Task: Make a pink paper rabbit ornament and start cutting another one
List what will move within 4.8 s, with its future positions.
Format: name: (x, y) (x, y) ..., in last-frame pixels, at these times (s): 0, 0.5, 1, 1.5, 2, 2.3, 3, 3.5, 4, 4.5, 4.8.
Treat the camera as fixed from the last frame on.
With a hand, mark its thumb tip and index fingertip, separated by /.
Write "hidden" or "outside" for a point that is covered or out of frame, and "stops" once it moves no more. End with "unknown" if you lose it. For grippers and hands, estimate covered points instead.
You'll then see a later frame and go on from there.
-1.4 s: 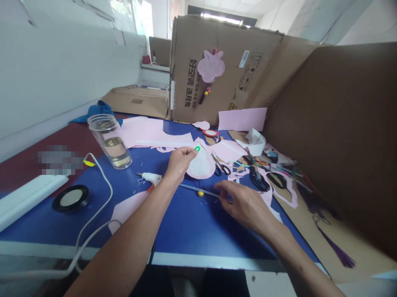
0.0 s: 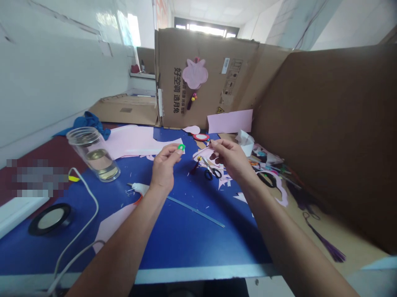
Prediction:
pink paper ornament with yellow bell and tassel: (197, 152) (202, 160) (193, 156) (190, 156) (198, 169) (201, 173) (188, 150) (189, 149) (199, 155) (204, 160) (211, 182)
small green ribbon loop: (181, 148) (191, 158) (186, 150) (184, 150) (198, 160) (201, 165) (201, 160) (201, 159) (206, 155) (213, 155) (216, 175)
left hand: (182, 150)/(180, 151) (192, 160)/(191, 161) (189, 154)/(186, 155) (189, 153)/(185, 155) (198, 162)/(196, 165) (200, 166)/(201, 169) (189, 156)/(185, 149) (191, 156)/(186, 149) (204, 165)/(200, 152) (193, 161)/(195, 151) (210, 178)/(213, 160)
right hand: (210, 142)/(211, 147) (206, 153)/(207, 157) (208, 155)/(207, 152) (196, 166)/(199, 159) (207, 160)/(203, 157) (205, 166)/(202, 166) (202, 162)/(204, 161) (202, 159)/(205, 158) (209, 155)/(210, 154) (214, 154)/(215, 154) (220, 174)/(216, 179)

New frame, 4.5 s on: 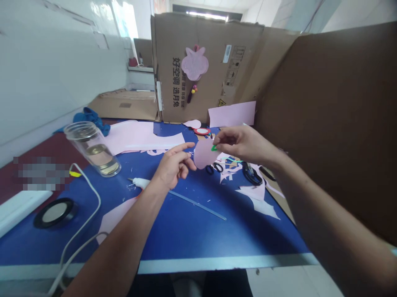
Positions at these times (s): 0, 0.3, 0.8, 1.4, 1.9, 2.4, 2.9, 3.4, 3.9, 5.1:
pink paper ornament with yellow bell and tassel: (205, 153) (211, 175) (207, 175) (203, 180) (203, 181) (203, 181) (199, 178) (197, 177) (200, 179) (198, 175)
small green ribbon loop: (214, 148) (216, 168) (221, 143) (215, 152) (215, 153) (217, 150) (208, 157) (203, 161) (200, 152) (202, 153)
left hand: (193, 154)/(196, 145) (210, 171)/(213, 153) (212, 167)/(211, 161) (208, 170)/(214, 154) (208, 172)/(216, 155) (208, 172)/(215, 157) (201, 163)/(208, 158) (199, 163)/(206, 163) (205, 157)/(204, 163) (200, 157)/(203, 164)
right hand: (214, 146)/(216, 147) (220, 167)/(216, 172) (220, 143)/(222, 142) (216, 150)/(216, 148) (215, 151)/(215, 147) (219, 148)/(220, 148) (207, 156)/(211, 153) (204, 159)/(206, 154) (214, 138)/(218, 155) (209, 146)/(208, 148)

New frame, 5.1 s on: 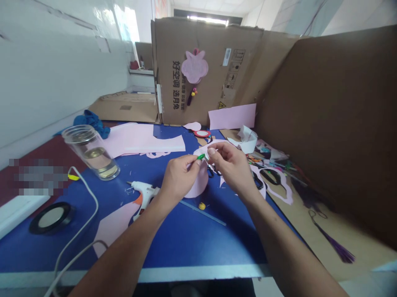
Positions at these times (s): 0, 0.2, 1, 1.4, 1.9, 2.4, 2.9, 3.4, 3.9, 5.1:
small green ribbon loop: (202, 157) (203, 160) (208, 155) (206, 155) (196, 160) (199, 163) (193, 159) (194, 162) hidden hidden
left hand: (199, 161)/(202, 168) (199, 162)/(203, 171) (188, 160)/(191, 156) (202, 160)/(201, 164) (198, 159)/(194, 161) (200, 165)/(200, 166) (195, 159)/(192, 160) (194, 162)/(190, 161) (196, 163)/(195, 162) (194, 161)/(191, 161)
right hand: (208, 150)/(208, 152) (204, 154)/(205, 153) (208, 155)/(209, 153) (212, 158)/(206, 159) (204, 165)/(196, 166) (201, 161)/(200, 163) (204, 159)/(206, 164) (202, 167)/(194, 166) (202, 167)/(196, 169) (199, 170)/(188, 168)

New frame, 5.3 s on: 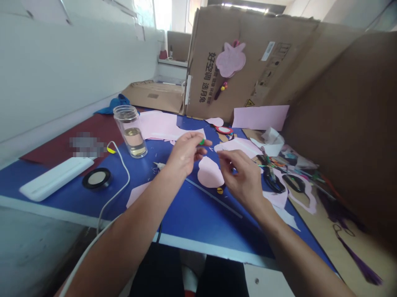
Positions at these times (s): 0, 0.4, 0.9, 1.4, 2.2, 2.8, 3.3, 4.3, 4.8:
small green ribbon loop: (202, 142) (155, 175) (153, 196) (163, 200) (175, 204) (173, 197) (178, 199) (181, 205) (182, 204)
white hot glue gun with glue stick: (161, 167) (169, 174) (172, 175) (177, 176) (188, 180) (223, 200) (220, 223) (219, 227) (220, 227)
left hand: (207, 135)/(202, 137) (158, 168)/(154, 166) (157, 188)/(152, 188) (168, 191)/(164, 191) (181, 195)/(179, 192) (179, 198)/(177, 193) (181, 200)/(177, 202) (182, 206)/(180, 209) (182, 206)/(181, 209)
right hand: (223, 160)/(214, 155) (170, 190)/(159, 189) (162, 193)/(158, 199) (173, 214)/(158, 201) (185, 201)/(179, 190) (223, 204)/(211, 202) (215, 234)/(209, 218) (213, 240)/(208, 217) (211, 240)/(205, 226)

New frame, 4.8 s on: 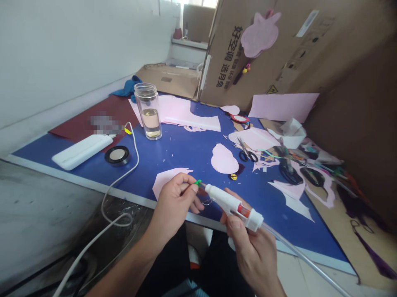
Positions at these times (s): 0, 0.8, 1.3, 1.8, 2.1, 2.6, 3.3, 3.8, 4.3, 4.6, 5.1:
small green ribbon loop: (198, 182) (198, 183) (196, 184) (161, 184) (146, 182) (169, 177) (211, 182) (217, 183) (241, 175) (257, 150) (248, 153)
white hot glue gun with glue stick: (233, 207) (234, 207) (233, 203) (189, 153) (178, 150) stops
left hand: (199, 183)/(197, 186) (200, 184)/(196, 186) (197, 184)/(194, 187) (165, 185)/(160, 187) (149, 182)/(144, 183) (173, 178)/(165, 183) (214, 184)/(208, 190) (226, 187)/(216, 189) (228, 176)/(220, 181) (218, 150)/(215, 151) (223, 149)/(222, 145)
right hand: (229, 214)/(220, 203) (229, 215)/(220, 208) (228, 207)/(219, 208) (180, 153)/(181, 155) (168, 151)/(171, 149) (176, 179)/(173, 186) (214, 182)/(210, 186) (222, 188)/(217, 182) (244, 179)/(242, 178) (255, 152)/(256, 154) (248, 154)/(247, 156)

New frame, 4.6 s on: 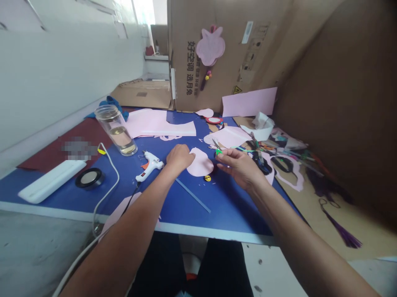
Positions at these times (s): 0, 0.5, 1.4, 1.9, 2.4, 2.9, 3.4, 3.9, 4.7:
pink paper ornament with yellow bell and tassel: (200, 163) (202, 161) (206, 163) (207, 163) stops
small green ribbon loop: (219, 152) (214, 155) (227, 135) (222, 135) (219, 137) (218, 140) stops
left hand: (192, 156)/(190, 157) (198, 153)/(196, 150) (211, 150)/(212, 143) (217, 145)/(218, 142) (219, 147)/(220, 145) stops
right hand: (216, 154)/(222, 155) (213, 157)/(217, 158) (226, 139)/(225, 138) (221, 132)/(221, 134) (219, 132)/(218, 137) (219, 135)/(216, 138) stops

